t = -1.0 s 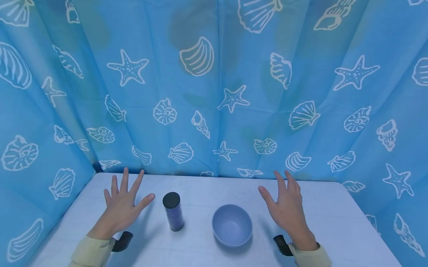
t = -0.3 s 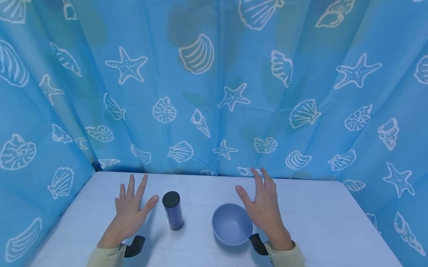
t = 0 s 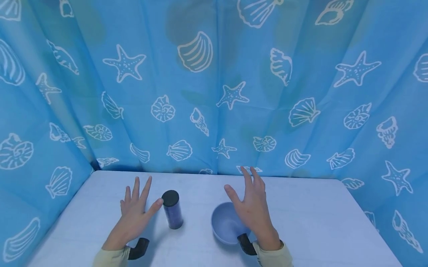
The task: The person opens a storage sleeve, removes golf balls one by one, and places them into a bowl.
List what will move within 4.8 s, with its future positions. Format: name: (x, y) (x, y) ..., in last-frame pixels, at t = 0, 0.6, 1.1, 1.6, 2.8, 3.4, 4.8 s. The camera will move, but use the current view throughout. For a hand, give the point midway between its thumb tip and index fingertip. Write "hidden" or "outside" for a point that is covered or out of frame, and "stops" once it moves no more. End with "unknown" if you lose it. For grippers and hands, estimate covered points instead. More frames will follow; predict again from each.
black round sleeve cap: (170, 198) (170, 198) (170, 198) (170, 198) (183, 200) (186, 202) (185, 205)
left hand: (163, 185) (178, 196) (183, 200) (185, 207) stops
right hand: (236, 175) (211, 180) (198, 185) (190, 189) (186, 193) (186, 195) (185, 200)

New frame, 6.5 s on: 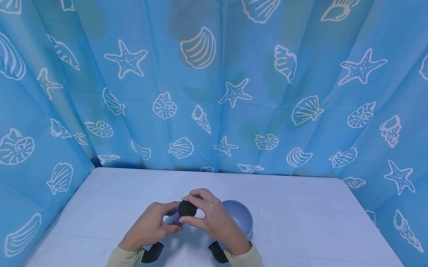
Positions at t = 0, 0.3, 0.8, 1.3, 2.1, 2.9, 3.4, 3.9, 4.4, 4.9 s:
clear plastic storage sleeve: (175, 216) (177, 218) (179, 222) (180, 224) (180, 219) (178, 214) (176, 211) (174, 210) stops
black round sleeve cap: (187, 208) (189, 210) (193, 214) (194, 220) (196, 208) (198, 201) (200, 198) (196, 203) (192, 208) (189, 213)
blue golf ball: hidden hidden hidden (185, 218) (186, 213) (182, 209) (179, 207) (177, 205) stops
left hand: (191, 213) (193, 214) (197, 219) (197, 221) (195, 216) (189, 211) (187, 210) (186, 208) stops
right hand: (186, 206) (188, 209) (191, 213) (193, 217) (195, 206) (196, 197) (198, 194) (195, 198) (192, 203) (190, 208)

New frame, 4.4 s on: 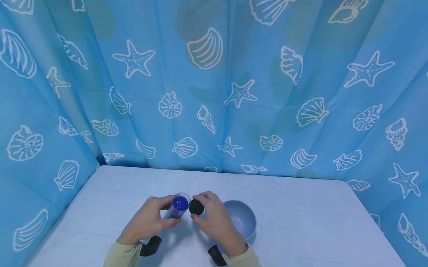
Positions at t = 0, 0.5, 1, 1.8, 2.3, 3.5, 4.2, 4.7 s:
black round sleeve cap: (196, 207) (193, 213) (190, 217) (190, 220) stops
right hand: (196, 202) (194, 208) (192, 212) (192, 216) (188, 214) (198, 192) (201, 189) (200, 188)

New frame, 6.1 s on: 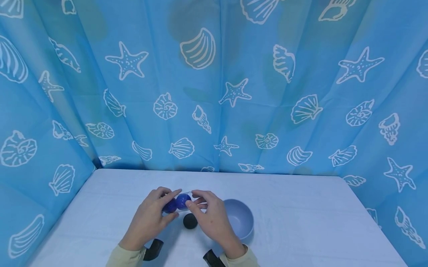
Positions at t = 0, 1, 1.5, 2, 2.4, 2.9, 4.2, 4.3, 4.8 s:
blue golf ball: (183, 202) (183, 201) (182, 201) (189, 202) (189, 202) (191, 201) (198, 198) (200, 198) (206, 196)
right hand: (193, 192) (194, 193) (194, 195) (195, 196) (195, 195) (196, 194) (203, 191) (204, 191) (210, 190)

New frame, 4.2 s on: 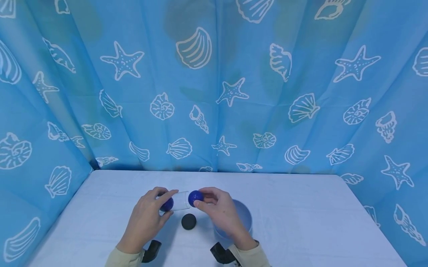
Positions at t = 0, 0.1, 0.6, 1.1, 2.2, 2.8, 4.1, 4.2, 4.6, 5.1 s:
blue golf ball: (196, 198) (197, 198) (204, 196) (212, 198) (223, 205) (224, 209) (231, 222) stops
right hand: (200, 191) (202, 192) (207, 190) (214, 192) (225, 199) (225, 206) (224, 210) (224, 208) (222, 200) (217, 191)

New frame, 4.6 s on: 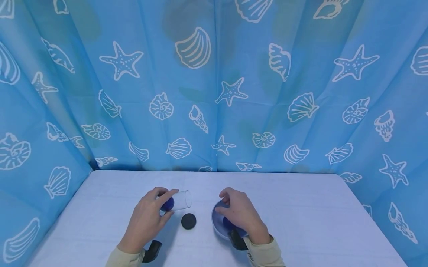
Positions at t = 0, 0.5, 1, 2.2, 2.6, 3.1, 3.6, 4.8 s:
blue golf ball: (167, 203) (168, 203) hidden (169, 204) (169, 204) (168, 203) (167, 203) (188, 204)
right hand: (221, 199) (217, 190) (211, 188) (197, 191) (195, 192) (193, 194) stops

